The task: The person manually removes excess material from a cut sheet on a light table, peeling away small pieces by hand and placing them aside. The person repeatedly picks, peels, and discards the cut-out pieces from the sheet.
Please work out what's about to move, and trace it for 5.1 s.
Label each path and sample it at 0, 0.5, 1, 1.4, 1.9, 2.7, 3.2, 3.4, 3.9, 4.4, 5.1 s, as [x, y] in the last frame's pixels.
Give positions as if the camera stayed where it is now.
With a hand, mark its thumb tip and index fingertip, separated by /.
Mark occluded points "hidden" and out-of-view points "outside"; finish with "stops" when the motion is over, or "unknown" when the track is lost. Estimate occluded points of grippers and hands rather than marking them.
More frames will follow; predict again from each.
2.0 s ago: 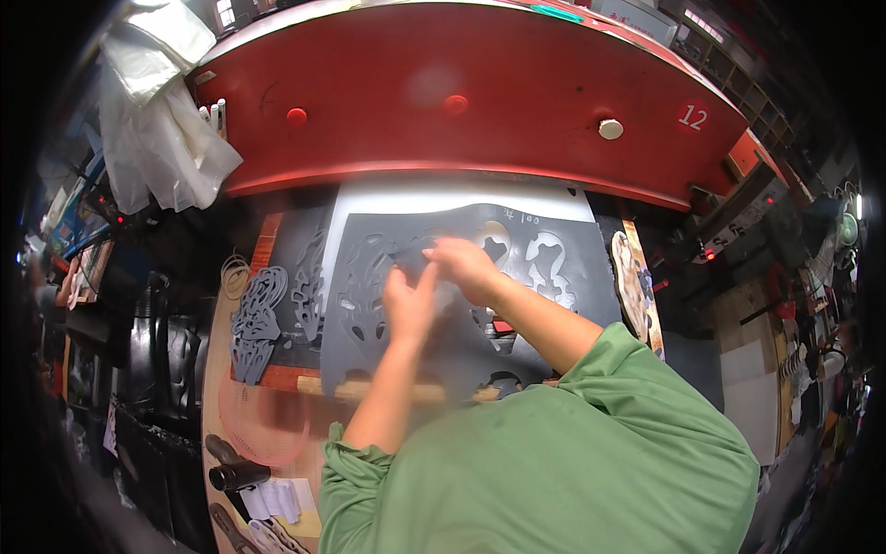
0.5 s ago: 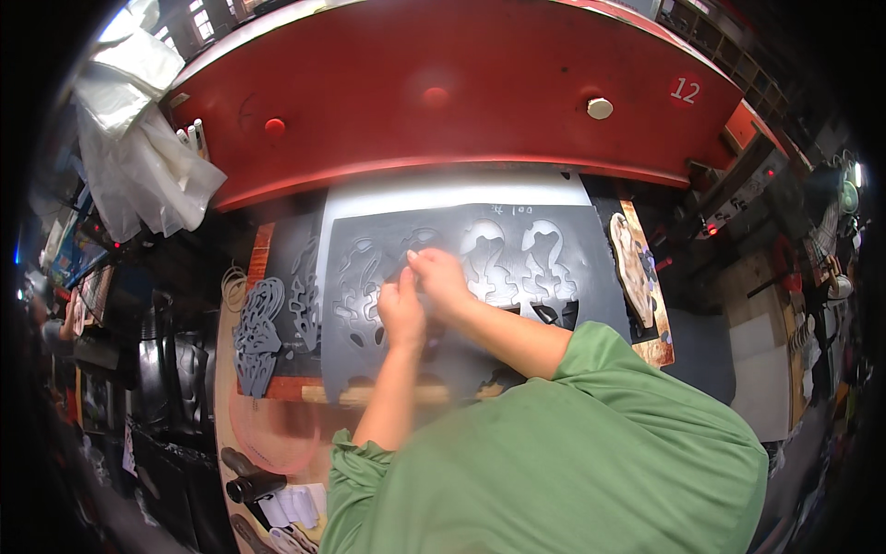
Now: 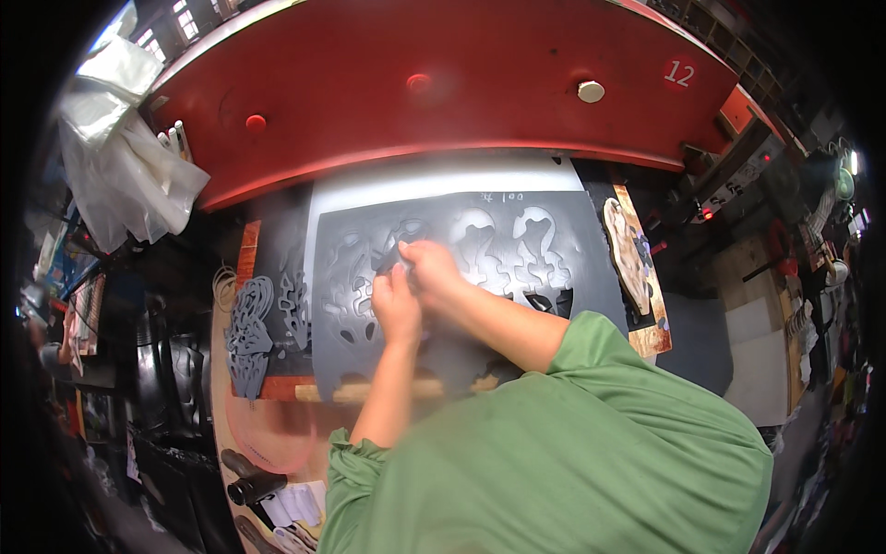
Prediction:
gray lattice cut-out piece: [425, 298] [424, 282] [426, 278] [409, 277] [401, 266] [412, 274] [409, 272] [411, 271] [410, 272] [404, 265] [421, 271]
left hand: [396, 266]/[403, 283] [414, 269]/[386, 243] [406, 255]/[391, 241] [399, 242]/[389, 229] [382, 244]/[383, 234] [399, 251]/[395, 250] [395, 248]/[390, 251] [398, 248]/[396, 252] [390, 244]/[392, 250] [366, 237]/[365, 243] [398, 241]/[395, 231]
right hand: [401, 239]/[401, 253] [410, 225]/[411, 241] [400, 237]/[402, 239] [395, 260]/[398, 231] [397, 244]/[396, 239] [397, 238]/[403, 250] [397, 234]/[395, 252] [397, 236]/[396, 254] [400, 237]/[399, 253] [415, 231]/[412, 247] [405, 237]/[421, 240]

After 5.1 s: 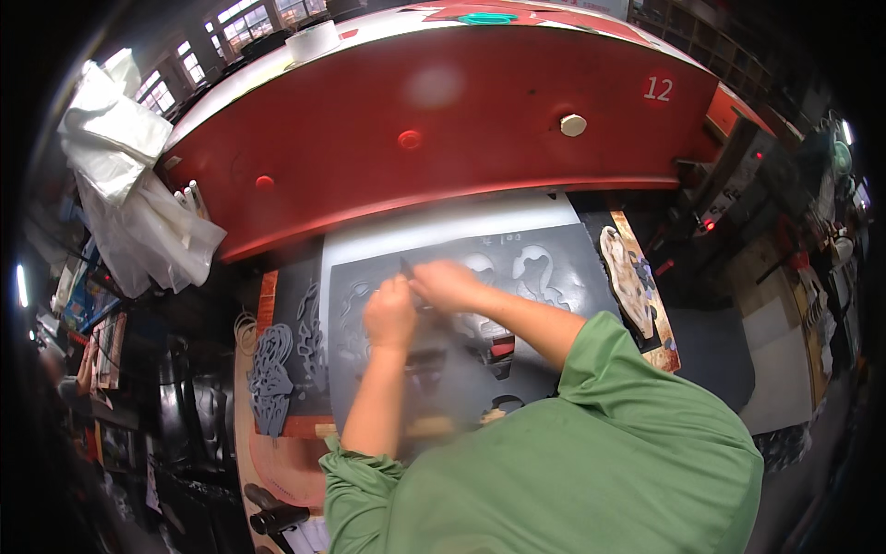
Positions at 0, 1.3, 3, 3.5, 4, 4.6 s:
gray lattice cut-out piece: [426, 316] [442, 321] [443, 321] [448, 322] [421, 320] [422, 296]
left hand: [404, 289]/[400, 280] [425, 324]/[422, 310] [408, 314]/[412, 313] [426, 309]/[417, 313] [401, 292]/[397, 307] [336, 310]/[348, 315]
right hand: [410, 285]/[425, 287] [425, 296]/[427, 300] [422, 299]/[424, 308] [427, 299]/[427, 305] [410, 294]/[417, 304] [495, 255]/[494, 264]

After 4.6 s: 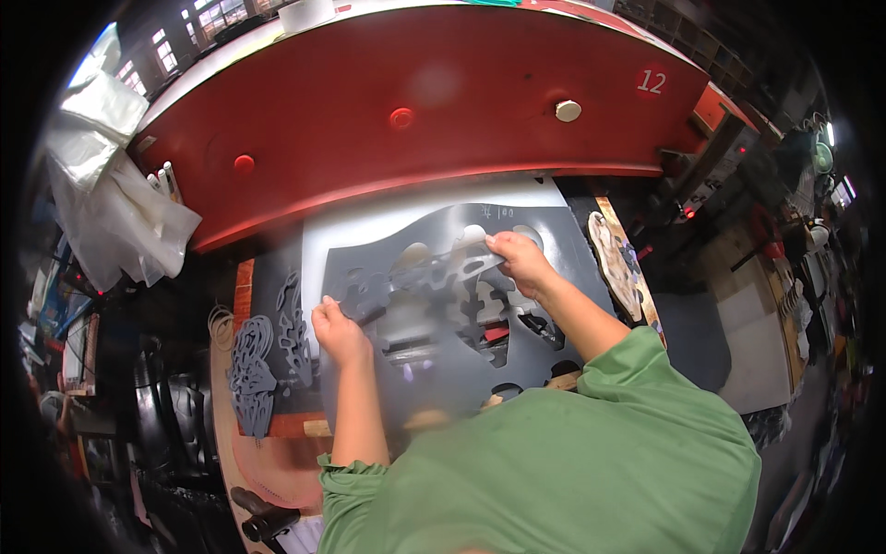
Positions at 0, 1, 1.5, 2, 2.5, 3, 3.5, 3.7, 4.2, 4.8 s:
gray lattice cut-out piece: [413, 281] [414, 313] [423, 317] [422, 319] [424, 324] [422, 330] [419, 333] [416, 335] [420, 320] [431, 313]
left hand: [321, 298]/[333, 303] [397, 351]/[396, 355] [395, 311]/[358, 288] [399, 314]/[363, 292] [400, 314]/[363, 288] [408, 304]/[369, 269] [412, 305]/[362, 269] [413, 305]/[368, 268] [413, 302]/[369, 269] [407, 299]/[390, 258]
right hand: [487, 238]/[486, 247] [441, 272]/[461, 260] [405, 277]/[409, 256] [410, 279]/[415, 269] [400, 273]/[396, 254] [392, 287]/[396, 278] [385, 290]/[396, 285] [395, 295]/[397, 285] [407, 228]/[418, 233] [420, 256]/[425, 262]

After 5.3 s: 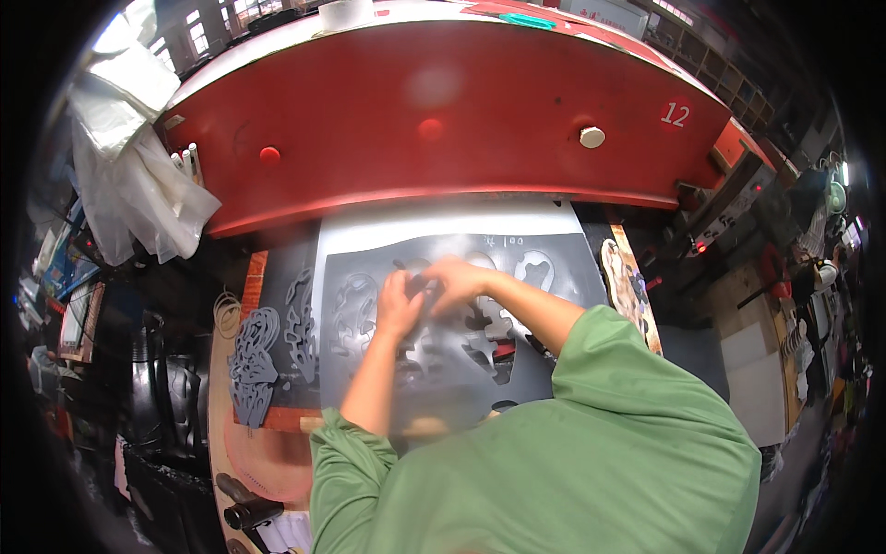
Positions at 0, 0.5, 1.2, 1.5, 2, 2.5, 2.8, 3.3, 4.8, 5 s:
gray lattice cut-out piece: [432, 325] [430, 335] [424, 335] [424, 332] [458, 314] [483, 317] [491, 333] [494, 337] [501, 355] [508, 351]
left hand: [418, 293]/[407, 276] [414, 293]/[403, 280] [396, 283]/[380, 282] [404, 285]/[394, 280] [409, 286]/[395, 270] [404, 281]/[421, 260] [424, 300]/[436, 309] [424, 319]/[432, 295] [425, 346]/[412, 303] [414, 348]/[397, 304]
right hand: [437, 318]/[420, 290] [424, 309]/[416, 285] [394, 290]/[407, 302] [399, 279]/[400, 289] [457, 252]/[460, 258] [485, 266]/[473, 275] [461, 289]/[451, 277] [452, 269]/[449, 282] [455, 358]/[461, 331] [447, 348]/[450, 342]

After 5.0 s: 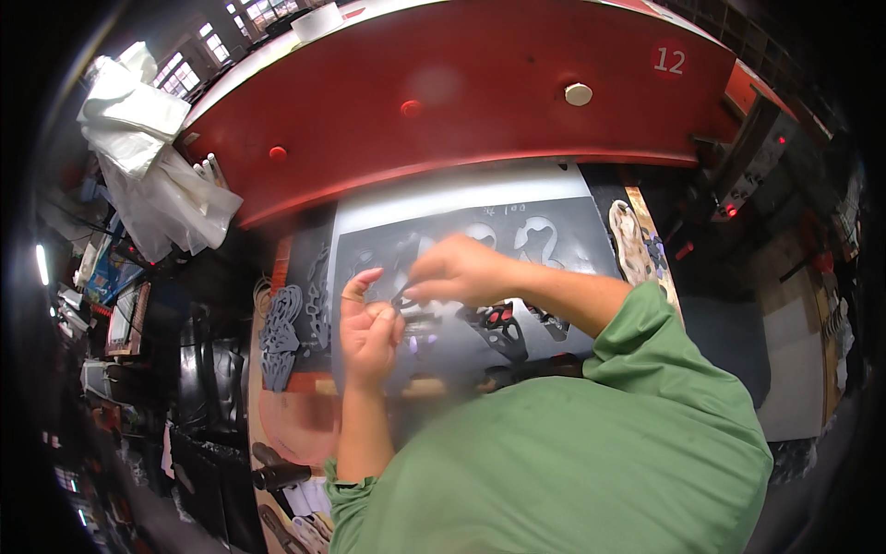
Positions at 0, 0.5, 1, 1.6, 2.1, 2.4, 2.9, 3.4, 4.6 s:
gray lattice cut-out piece: [478, 310] [518, 283] [466, 256] [396, 282] [330, 315] [306, 333] [296, 310] [344, 301] [269, 328]
thin stack of gray lattice cut-outs: [318, 303] [318, 303] [318, 303] [318, 303] [318, 303] [318, 303] [318, 303] [318, 303] [265, 331]
left hand: [387, 307]/[372, 268] [254, 402]/[244, 361] [470, 307]/[443, 285] [362, 338]/[346, 324] [296, 359]/[286, 349] [283, 383]/[272, 375] [291, 366]/[285, 361] [349, 336]/[340, 337] [302, 351]/[299, 348]
right hand: [409, 305]/[420, 301] [539, 192]/[538, 208] [484, 151]/[461, 166] [457, 201]/[447, 208] [354, 273]/[352, 265] [318, 290]/[319, 280] [285, 252]/[282, 243] [340, 257]/[335, 248] [243, 295]/[240, 277]

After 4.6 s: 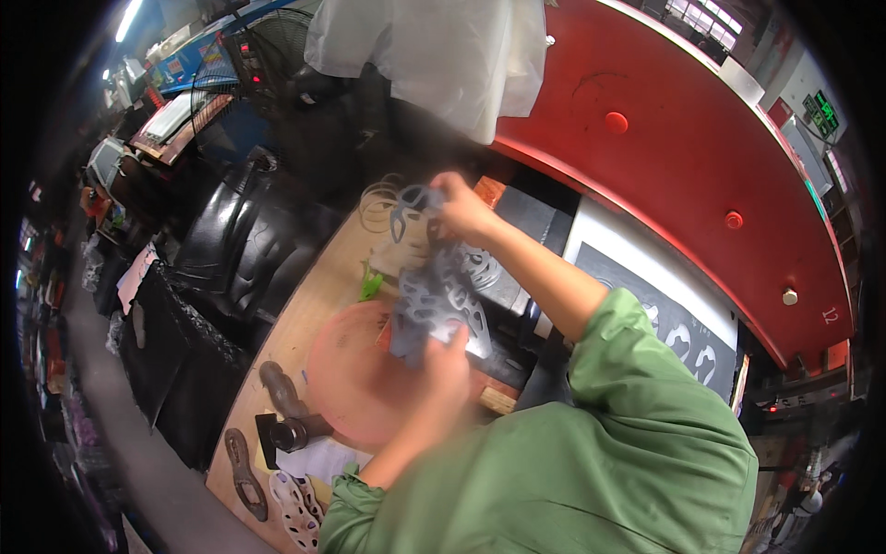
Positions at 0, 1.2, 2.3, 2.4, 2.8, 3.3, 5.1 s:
thick stack of gray lattice cut-outs: [436, 307] [438, 311] [442, 311] [447, 309] [462, 320] [451, 302] [427, 315]
left hand: [462, 329]/[457, 322] [412, 326]/[386, 310] [432, 346]/[402, 320] [427, 343]/[401, 321] [430, 348]/[420, 322] [430, 335]/[406, 305] [392, 296]/[414, 306]
right hand: [428, 212]/[431, 186] [469, 268]/[481, 233] [480, 277]/[478, 244] [492, 281]/[497, 248] [503, 302]/[491, 273] [483, 283]/[489, 256] [435, 312]/[419, 277]

